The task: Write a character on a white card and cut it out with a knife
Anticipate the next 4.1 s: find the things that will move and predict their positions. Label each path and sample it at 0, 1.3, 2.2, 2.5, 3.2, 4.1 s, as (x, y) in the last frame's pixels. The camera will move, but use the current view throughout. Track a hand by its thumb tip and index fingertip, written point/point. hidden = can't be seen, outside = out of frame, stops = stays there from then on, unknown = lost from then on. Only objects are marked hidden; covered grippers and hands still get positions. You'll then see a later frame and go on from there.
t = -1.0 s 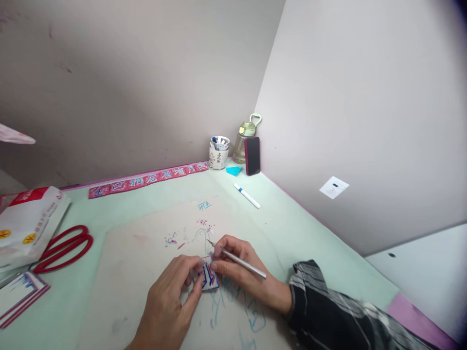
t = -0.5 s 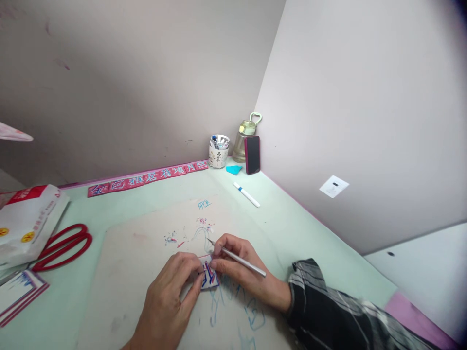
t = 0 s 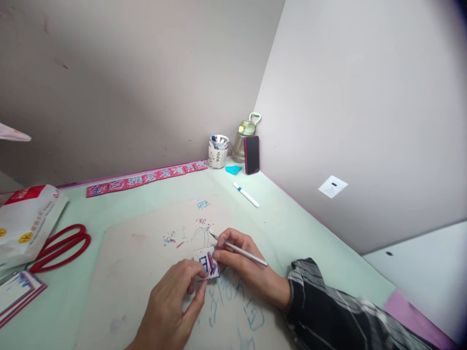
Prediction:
small white square card with a character: (208, 266) (213, 248) (193, 260) (195, 279) (191, 278) (196, 278)
silver craft knife: (241, 251) (247, 238) (239, 253) (246, 250) (248, 242) (243, 269)
left hand: (200, 279)/(206, 279) (200, 278)/(196, 258) (198, 275)/(182, 247) (197, 293)/(198, 255) (199, 283)/(191, 264) (197, 285)/(199, 263)
right hand: (214, 253)/(221, 247) (222, 239)/(229, 234) (217, 245)/(211, 236) (229, 242)/(217, 258) (225, 238)/(230, 244) (220, 270)/(227, 268)

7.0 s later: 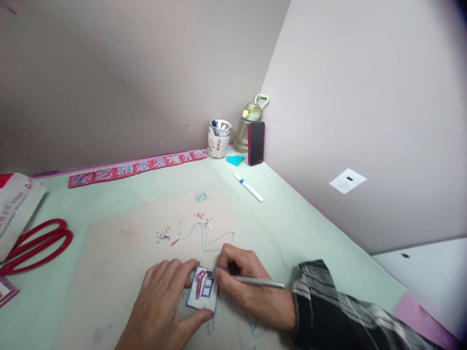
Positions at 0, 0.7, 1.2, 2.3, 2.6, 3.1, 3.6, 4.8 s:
small white square card with a character: (204, 289) (205, 288) (205, 290) (200, 303) (200, 306) (199, 304) (206, 289) (205, 283)
silver craft knife: (247, 280) (244, 281) (244, 282) (239, 288) (237, 290) (238, 288) (241, 288) (244, 314)
left hand: (202, 303)/(199, 269) (192, 277)/(202, 268) (194, 275)/(203, 279) (184, 283)/(190, 296) (186, 283)/(187, 299) (178, 301)/(185, 279) (201, 299)/(186, 298) (196, 289)/(207, 273)
right hand: (219, 272)/(227, 279) (216, 271)/(224, 279) (216, 273)/(222, 281) (212, 285)/(220, 289) (213, 288)/(219, 293) (210, 288)/(218, 292) (212, 287)/(223, 290) (214, 292)/(222, 298)

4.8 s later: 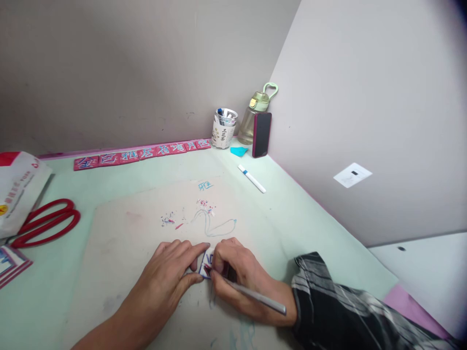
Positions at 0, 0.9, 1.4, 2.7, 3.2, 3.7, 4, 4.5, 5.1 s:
silver craft knife: (246, 291) (248, 279) (248, 274) (247, 274) (246, 274) (246, 277) (246, 275) (245, 274) (247, 278)

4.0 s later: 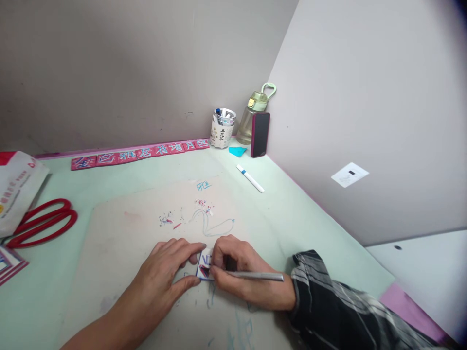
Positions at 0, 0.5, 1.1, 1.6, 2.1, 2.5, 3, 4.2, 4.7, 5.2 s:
small white square card with a character: (207, 264) (207, 265) (207, 265) (211, 265) (211, 269) (206, 281) (167, 258) (187, 267) stops
silver craft knife: (244, 274) (242, 273) (244, 277) (253, 242) (258, 236) (258, 234) (267, 281) (223, 256) (222, 257) (221, 261)
left hand: (197, 273)/(205, 252) (198, 274)/(206, 252) (198, 273)/(206, 252) (197, 277)/(200, 239) (199, 285)/(209, 242) (197, 301)/(205, 275) (152, 277)/(145, 238) (178, 283)/(174, 259) (182, 284)/(176, 259) (183, 284)/(174, 260)
right hand: (215, 270)/(227, 273) (214, 271)/(227, 272) (216, 274)/(228, 277) (223, 241)/(234, 243) (230, 232)/(238, 238) (233, 231)/(241, 237) (243, 335)/(246, 304) (192, 245)/(205, 254) stops

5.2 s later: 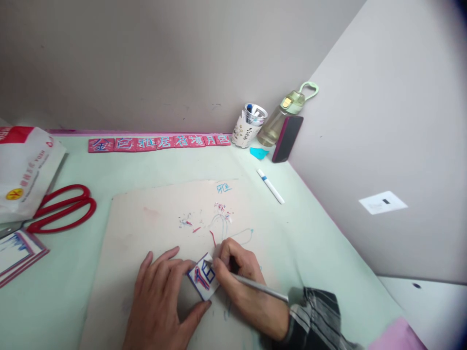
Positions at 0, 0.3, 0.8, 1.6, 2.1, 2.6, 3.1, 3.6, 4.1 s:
silver craft knife: (248, 282) (249, 281) (248, 286) (248, 286) (247, 290) (246, 293) (245, 297) (246, 298) (245, 304)
right hand: (215, 259)/(229, 273) (216, 258)/(229, 273) (217, 261)/(229, 275) (217, 261)/(229, 274) (216, 263)/(227, 275) (216, 266)/(227, 278) (214, 270)/(225, 281) (214, 273)/(225, 284) (213, 278)/(224, 289)

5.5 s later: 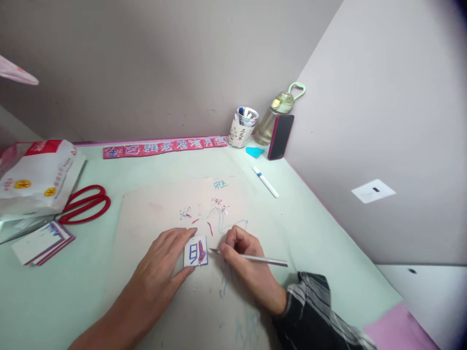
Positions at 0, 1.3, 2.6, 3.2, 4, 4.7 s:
silver craft knife: (250, 258) (239, 275) (239, 281) (238, 266) (239, 269) (240, 273)
left hand: (187, 259)/(196, 232) (192, 259)/(191, 237) (193, 259)/(191, 239) (199, 262)/(188, 249) (193, 252)/(202, 257) (189, 266)/(186, 241)
right hand: (222, 245)/(235, 253) (214, 255)/(224, 265) (213, 264)/(221, 271) (213, 253)/(224, 263) (215, 256)/(226, 265) (214, 262)/(224, 265)

